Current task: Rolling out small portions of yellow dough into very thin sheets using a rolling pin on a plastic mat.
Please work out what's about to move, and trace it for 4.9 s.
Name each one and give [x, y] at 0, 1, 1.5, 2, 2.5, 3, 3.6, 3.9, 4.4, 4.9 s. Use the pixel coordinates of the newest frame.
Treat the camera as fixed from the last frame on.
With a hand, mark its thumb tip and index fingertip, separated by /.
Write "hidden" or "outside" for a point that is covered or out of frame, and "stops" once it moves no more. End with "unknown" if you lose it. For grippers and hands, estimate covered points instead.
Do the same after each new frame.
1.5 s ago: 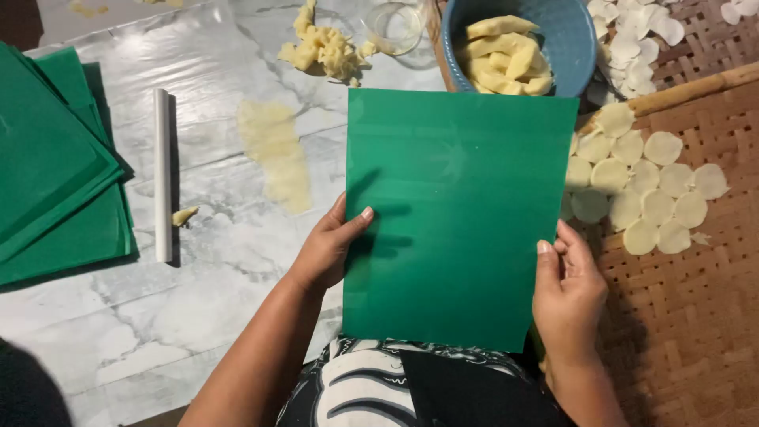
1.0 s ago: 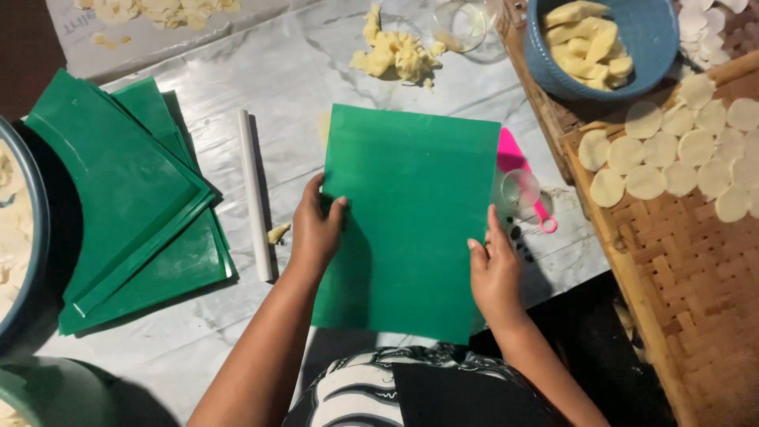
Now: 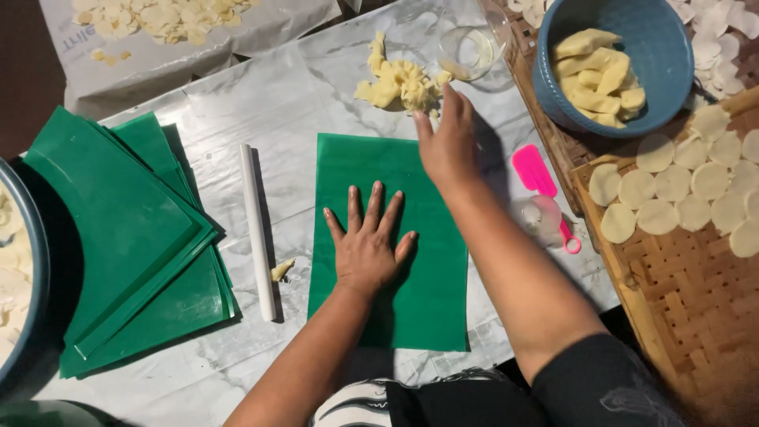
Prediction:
portion of yellow dough: [401, 83] [406, 226] [398, 286] [387, 236] [420, 250] [400, 256] [391, 273] [384, 204] [382, 204] [404, 221]
left hand: [415, 235]/[402, 195] [384, 288]/[365, 246] [383, 288]/[368, 244] [380, 280]/[366, 244] [408, 249]/[419, 226] [388, 262]/[366, 223] [381, 286]/[365, 243] [387, 282]/[367, 242] [390, 284]/[369, 244] [293, 265]/[273, 239]
right hand: [418, 117]/[445, 83] [388, 231]/[400, 214] [377, 292]/[387, 256] [380, 248]/[397, 221] [457, 228]/[465, 213] [385, 246]/[389, 213] [376, 291]/[379, 257] [366, 168]/[382, 129] [371, 185]/[391, 153] [391, 231]/[412, 221]

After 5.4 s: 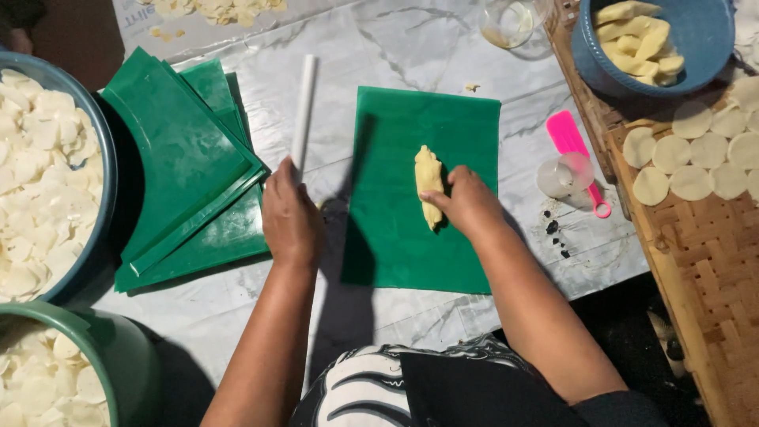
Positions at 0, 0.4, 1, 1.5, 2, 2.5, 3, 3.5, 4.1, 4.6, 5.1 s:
white rolling pin: [299, 148] [429, 187] [357, 193] [370, 175] [432, 171] [426, 172] [431, 181] [427, 191] [438, 167] [434, 178] [427, 191]
left hand: [303, 190]/[287, 160] [416, 177]/[405, 138] [370, 191]/[361, 171] [384, 182]/[388, 164] [419, 147]/[408, 120] [401, 142]/[394, 103] [408, 150]/[397, 112] [401, 164]/[393, 124] [402, 141]/[395, 93] [404, 148]/[395, 105] [396, 169]/[385, 133]
right hand: [426, 196]/[451, 185] [452, 175]/[475, 175] [458, 213]/[449, 185] [468, 195]/[447, 172] [455, 157]/[466, 173] [449, 143]/[474, 115] [453, 163]/[468, 177] [450, 168]/[479, 141] [467, 141]/[483, 120] [462, 164]/[487, 138] [459, 209]/[457, 185]

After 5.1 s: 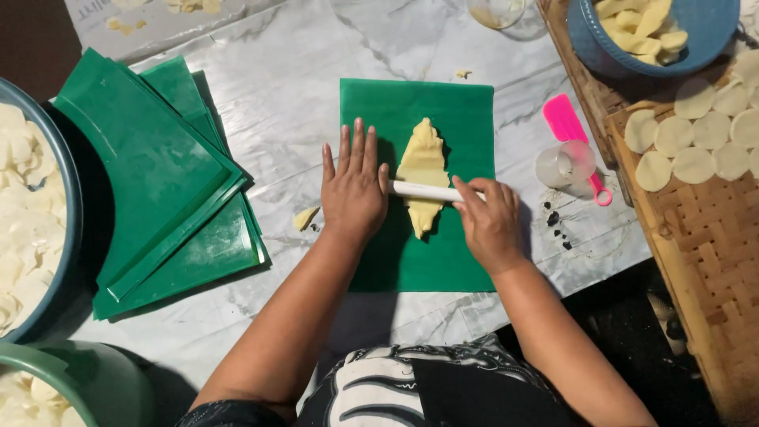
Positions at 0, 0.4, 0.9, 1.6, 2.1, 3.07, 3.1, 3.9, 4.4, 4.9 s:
white rolling pin: [421, 191] [414, 176] [415, 174] [413, 196] [474, 155] [417, 183] [416, 182] [417, 197] [415, 206] [418, 200]
left hand: [386, 169]/[372, 131] [376, 146]/[358, 107] [381, 142]/[364, 107] [379, 150]/[361, 113] [429, 244]/[433, 225] [385, 153]/[368, 113] [385, 156]/[367, 116] [381, 162]/[369, 124] [378, 188]/[365, 151] [386, 182]/[374, 145]
right hand: [456, 206]/[452, 181] [439, 156]/[463, 123] [441, 165]/[460, 129] [436, 170]/[458, 133] [496, 204]/[505, 180] [439, 169]/[463, 136] [438, 173]/[463, 139] [453, 183]/[463, 181] [445, 201]/[466, 169] [436, 200]/[452, 163]

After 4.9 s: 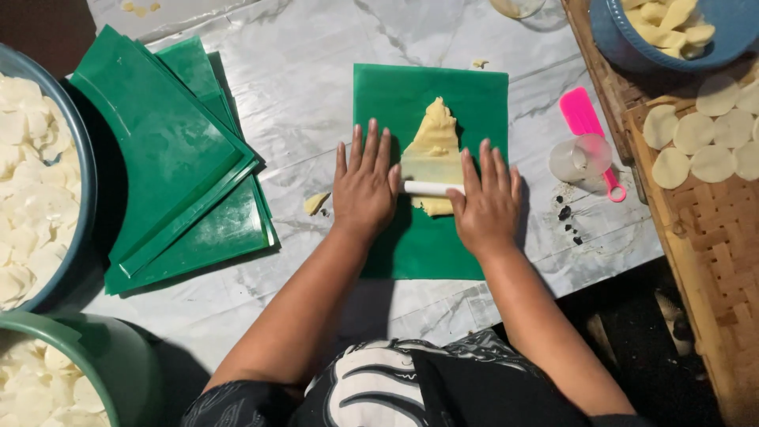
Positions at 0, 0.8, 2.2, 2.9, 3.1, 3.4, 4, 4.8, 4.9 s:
white rolling pin: [429, 189] [401, 172] [437, 202] [437, 163] [434, 176] [437, 180] [435, 171] [432, 209] [431, 210]
left hand: [398, 169]/[387, 132] [353, 191]/[353, 172] [402, 180]/[392, 146] [398, 137]/[382, 98] [395, 173]/[383, 134] [397, 160]/[387, 120] [399, 148]/[384, 113] [393, 198]/[382, 159] [392, 199]/[382, 161]
right hand: [447, 189]/[465, 152] [483, 179]/[485, 182] [464, 192]/[482, 202] [472, 137]/[488, 104] [473, 168]/[485, 137] [473, 171]/[483, 186] [474, 154]/[484, 125] [470, 205]/[480, 173] [470, 207]/[482, 174]

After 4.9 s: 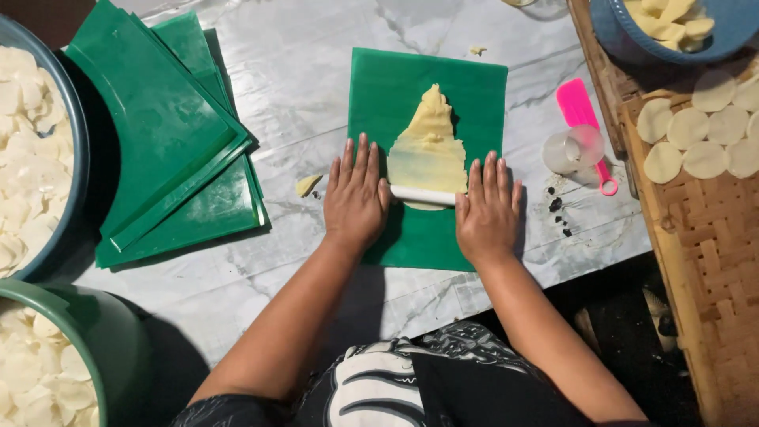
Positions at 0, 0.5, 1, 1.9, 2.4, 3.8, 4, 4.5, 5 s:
white rolling pin: [422, 196] [421, 212] [425, 196] [422, 152] [432, 128] [422, 167] [424, 164] [428, 177] [437, 167]
left hand: [384, 183]/[375, 144] [381, 207]/[366, 169] [387, 183]/[375, 151] [390, 106]/[372, 64] [397, 102]/[382, 68] [383, 156]/[375, 116] [385, 112]/[366, 71] [390, 147]/[376, 109] [402, 112]/[382, 64]
right hand: [461, 194]/[474, 161] [453, 223]/[470, 191] [456, 183]/[477, 194] [450, 117]/[471, 83] [464, 138]/[464, 108] [451, 167]/[471, 135] [460, 120]/[482, 91] [463, 166]/[473, 167] [477, 137]/[492, 100]

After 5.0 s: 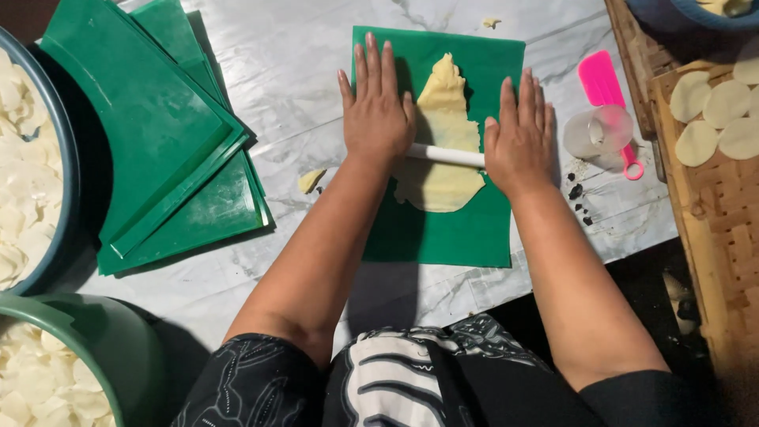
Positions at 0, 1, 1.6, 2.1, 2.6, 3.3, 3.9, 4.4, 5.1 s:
white rolling pin: [447, 155] [437, 217] [445, 97] [442, 96] [442, 100] [441, 106] [437, 95] [440, 120] [436, 164]
left hand: [408, 97]/[385, 44] [394, 190]/[379, 148] [393, 96]/[402, 74] [399, 66]/[388, 15] [401, 64]/[388, 12] [400, 71]/[386, 23] [397, 52]/[383, 5] [393, 94]/[379, 53] [387, 134]/[364, 82]
right hand: [490, 121]/[508, 80] [475, 204]/[486, 167] [489, 118]/[494, 83] [481, 74]/[504, 41] [479, 81]/[499, 49] [481, 85]/[503, 47] [473, 58]/[496, 23] [484, 107]/[500, 79] [483, 139]/[499, 106]

